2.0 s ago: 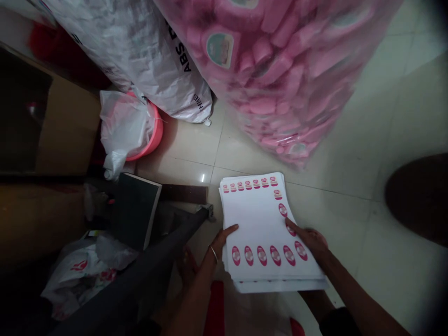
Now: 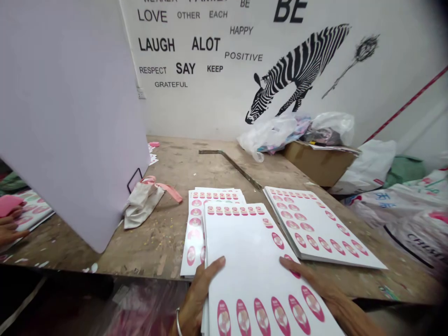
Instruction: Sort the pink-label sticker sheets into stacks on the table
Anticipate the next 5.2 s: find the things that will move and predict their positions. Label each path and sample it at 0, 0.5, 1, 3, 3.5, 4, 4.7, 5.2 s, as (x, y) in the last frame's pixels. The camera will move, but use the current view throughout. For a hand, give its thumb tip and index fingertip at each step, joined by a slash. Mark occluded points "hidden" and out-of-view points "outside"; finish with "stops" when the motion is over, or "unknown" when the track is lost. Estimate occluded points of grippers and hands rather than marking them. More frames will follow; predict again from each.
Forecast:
stack of sheets with pink stickers bordering a blank center: (251, 266) (265, 279) (277, 183) hidden (287, 205) (268, 218) (256, 208) (252, 210)
left hand: (222, 256)/(228, 255) (240, 272)/(236, 261) (251, 216)/(234, 204) unknown
right hand: (276, 258)/(267, 266) (292, 270)/(278, 268) (313, 208)/(295, 197) unknown

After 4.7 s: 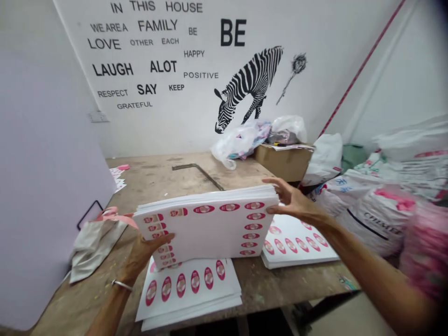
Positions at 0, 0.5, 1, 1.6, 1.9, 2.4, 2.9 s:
stack of sheets with pink stickers bordering a blank center: (210, 231) (209, 232) (187, 226) (186, 230) (183, 243) (190, 236) (185, 226)
left hand: (173, 235)/(167, 230) (169, 232)/(161, 227) (141, 241)/(129, 236) (144, 247)/(137, 243) (144, 246)/(141, 245) (143, 238)/(141, 232) (145, 239)/(138, 236)
right hand: (264, 212)/(259, 187) (247, 221)/(248, 217) (223, 213)/(225, 205) (226, 207)/(229, 193) (160, 227)/(157, 195) (138, 233)/(126, 200) (98, 236)/(108, 202)

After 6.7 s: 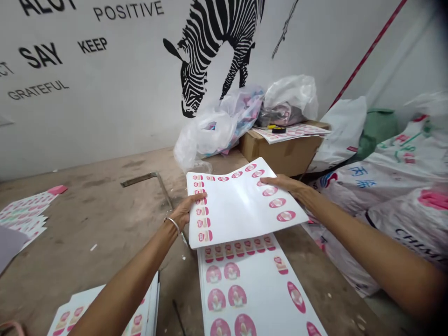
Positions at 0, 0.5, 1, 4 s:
stack of sheets with round and oval pink stickers: (255, 294) (255, 294) (255, 294) (243, 196)
stack of sheets with pink stickers bordering a blank center: (239, 203) (233, 199) (231, 194) (231, 194)
right hand: (260, 181)/(261, 184) (252, 184)/(253, 186) (279, 209)/(280, 205) (254, 177)/(251, 181)

